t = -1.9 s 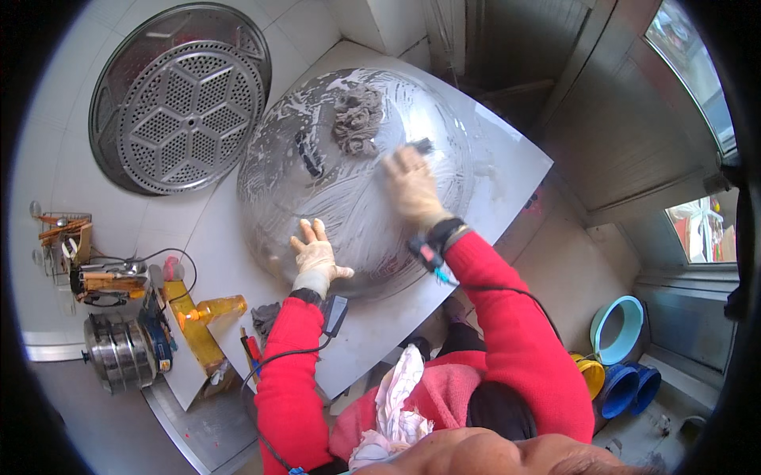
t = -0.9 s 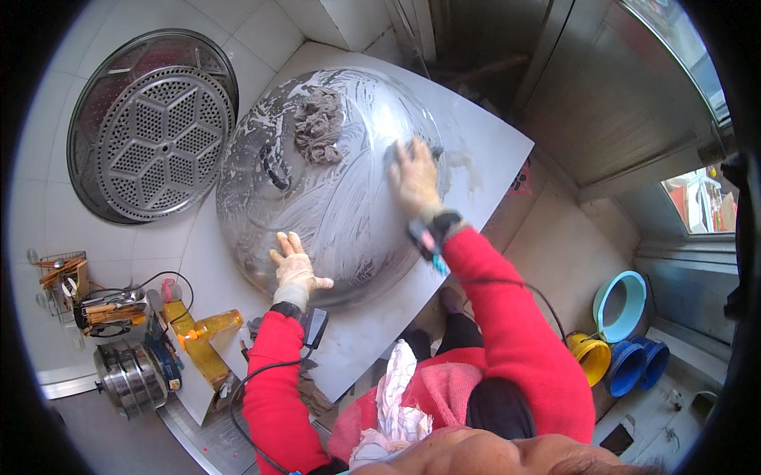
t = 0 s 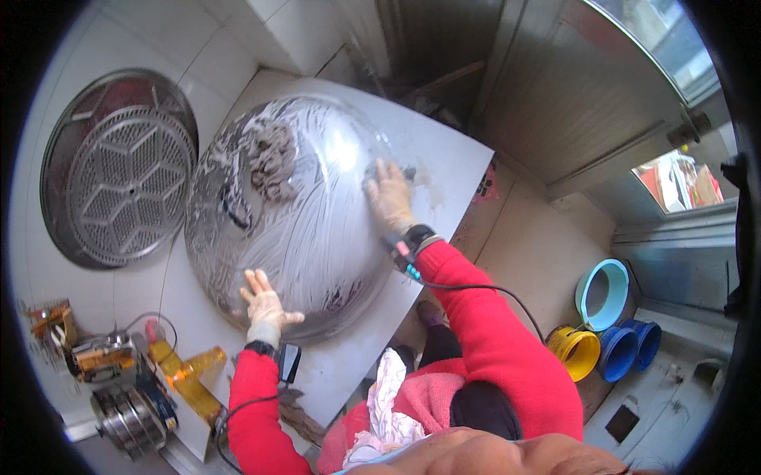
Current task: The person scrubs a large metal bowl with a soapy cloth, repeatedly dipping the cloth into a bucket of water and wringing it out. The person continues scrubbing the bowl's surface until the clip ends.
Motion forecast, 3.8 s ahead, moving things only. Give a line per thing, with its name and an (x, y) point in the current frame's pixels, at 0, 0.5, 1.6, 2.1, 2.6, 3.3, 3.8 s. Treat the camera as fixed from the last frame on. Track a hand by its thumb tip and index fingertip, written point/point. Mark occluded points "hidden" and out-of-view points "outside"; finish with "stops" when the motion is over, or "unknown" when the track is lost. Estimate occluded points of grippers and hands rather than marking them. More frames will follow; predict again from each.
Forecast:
dark scouring pad: (390, 177) (372, 183) (351, 267) (357, 247) (348, 226) (339, 224) (317, 190)
left hand: (301, 319)/(255, 271) (300, 319)/(254, 268) (315, 291)/(276, 242) (315, 288)/(276, 241) (299, 264)/(280, 238) (299, 272)/(285, 249) (299, 272)/(283, 248)
right hand: (365, 205)/(377, 179) (349, 213)/(351, 187) (340, 267)/(343, 240) (332, 264)/(338, 242) (334, 240)/(339, 229) (341, 251)/(318, 237) (313, 229)/(294, 208)

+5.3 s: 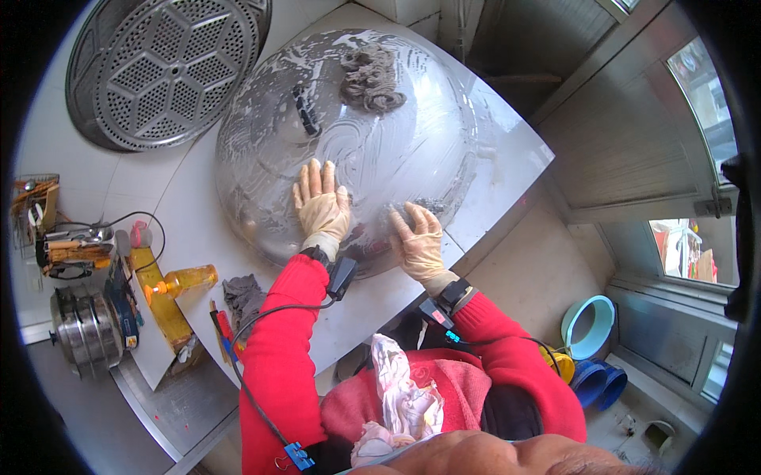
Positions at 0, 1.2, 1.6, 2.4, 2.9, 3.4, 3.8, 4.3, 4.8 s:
dark scouring pad: (414, 214) (447, 118) (468, 151) (478, 155) (459, 197) (451, 206) (454, 192) (422, 210) (416, 223)
right hand: (399, 238)/(394, 212) (429, 140)/(439, 119) (455, 149)/(463, 139) (465, 168)/(467, 153) (440, 223)/(451, 207) (436, 214)/(447, 203) (433, 202)/(447, 187) (412, 215)/(418, 194) (413, 218)/(417, 196)

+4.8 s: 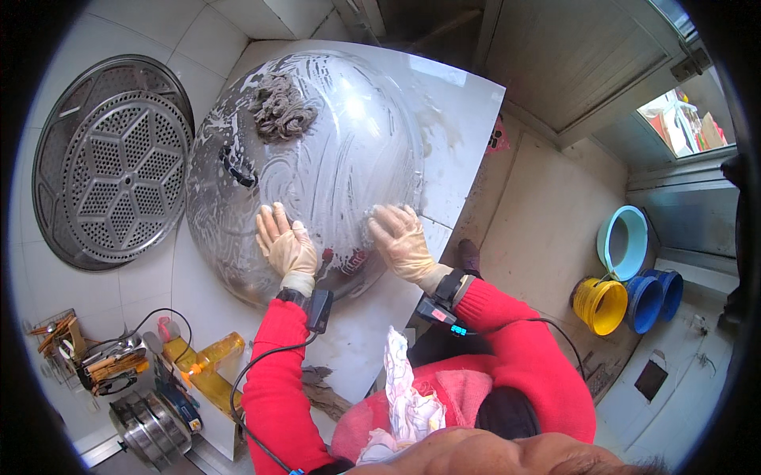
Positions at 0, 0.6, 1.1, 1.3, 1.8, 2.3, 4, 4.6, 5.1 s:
dark scouring pad: (385, 222) (387, 135) (368, 101) (346, 155) (374, 203) (369, 222) (414, 182) (380, 133) (314, 191)
right hand: (382, 218)/(374, 196) (380, 167)/(376, 141) (368, 122)/(367, 98) (339, 183)/(316, 163) (369, 212)/(356, 188) (360, 232)/(354, 207) (409, 181)/(402, 157) (383, 162)/(368, 143) (316, 197)/(297, 180)

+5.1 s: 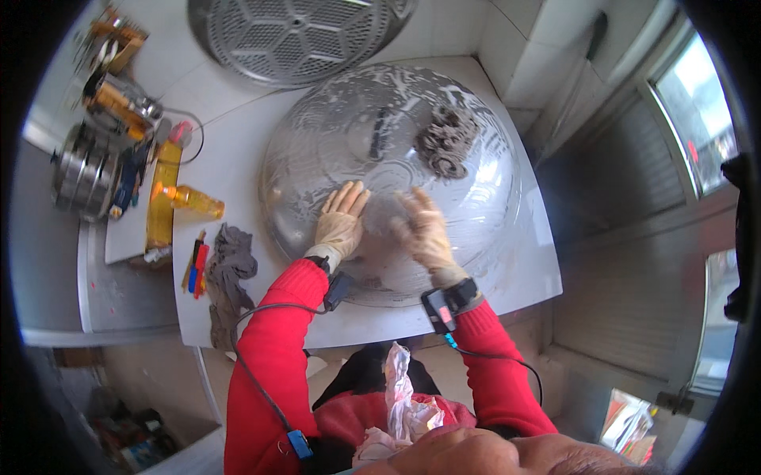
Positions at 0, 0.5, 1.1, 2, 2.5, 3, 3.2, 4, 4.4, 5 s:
dark scouring pad: (404, 216) (372, 208) (316, 197) (296, 208) (308, 216) (326, 248) (348, 230) (337, 271) (357, 287) (273, 185)
left hand: (361, 219)/(367, 192) (373, 219)/(371, 190) (340, 216)/(332, 192) (310, 217)/(300, 196) (324, 221)/(318, 197) (352, 254)/(338, 229) (377, 250)/(360, 226) (385, 272)/(349, 265) (379, 287)/(346, 283) (274, 198)/(272, 189)
right hand: (401, 221)/(404, 196) (433, 205)/(447, 174) (438, 180)/(449, 160) (394, 132)/(397, 132) (391, 131)/(398, 130) (383, 132)/(389, 129) (378, 133)/(383, 129) (376, 122)/(382, 119) (379, 126)/(385, 123) (393, 132)/(391, 135)

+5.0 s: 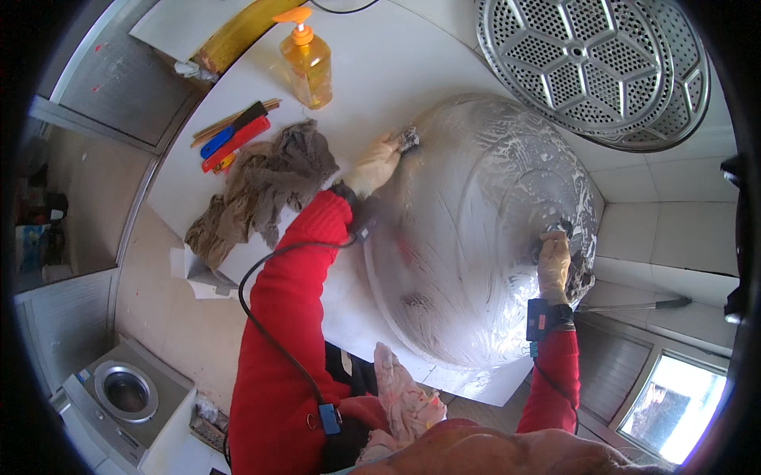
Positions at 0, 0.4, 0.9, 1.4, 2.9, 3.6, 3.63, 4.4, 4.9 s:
dark scouring pad: (405, 140) (433, 111) (370, 233) (419, 119) (365, 229) (383, 177) (368, 199) (398, 231) (408, 206)
left hand: (395, 155)/(397, 140) (420, 112)/(426, 108) (365, 241)/(368, 233) (403, 126)/(412, 124) (361, 237)/(366, 232) (366, 192)/(376, 191) (359, 211)/(369, 210) (417, 248)/(402, 212) (418, 230)/(412, 196)

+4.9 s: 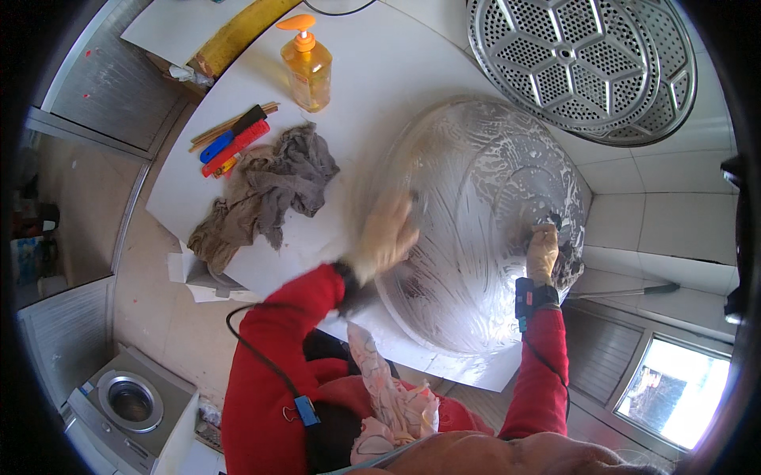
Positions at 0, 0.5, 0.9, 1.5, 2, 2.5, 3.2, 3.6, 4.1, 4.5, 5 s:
dark scouring pad: (407, 204) (411, 188) (404, 208) (403, 231) (411, 248) (433, 256) (459, 149) (443, 219) (405, 193) (398, 243) (410, 204)
left hand: (417, 227)/(410, 195) (418, 212)/(412, 182) (412, 230)/(412, 193) (416, 257)/(414, 214) (422, 275)/(421, 239) (436, 281)/(441, 245) (472, 195)/(477, 170) (456, 257)/(465, 224) (422, 218)/(417, 191) (418, 262)/(414, 224) (426, 229)/(419, 197)

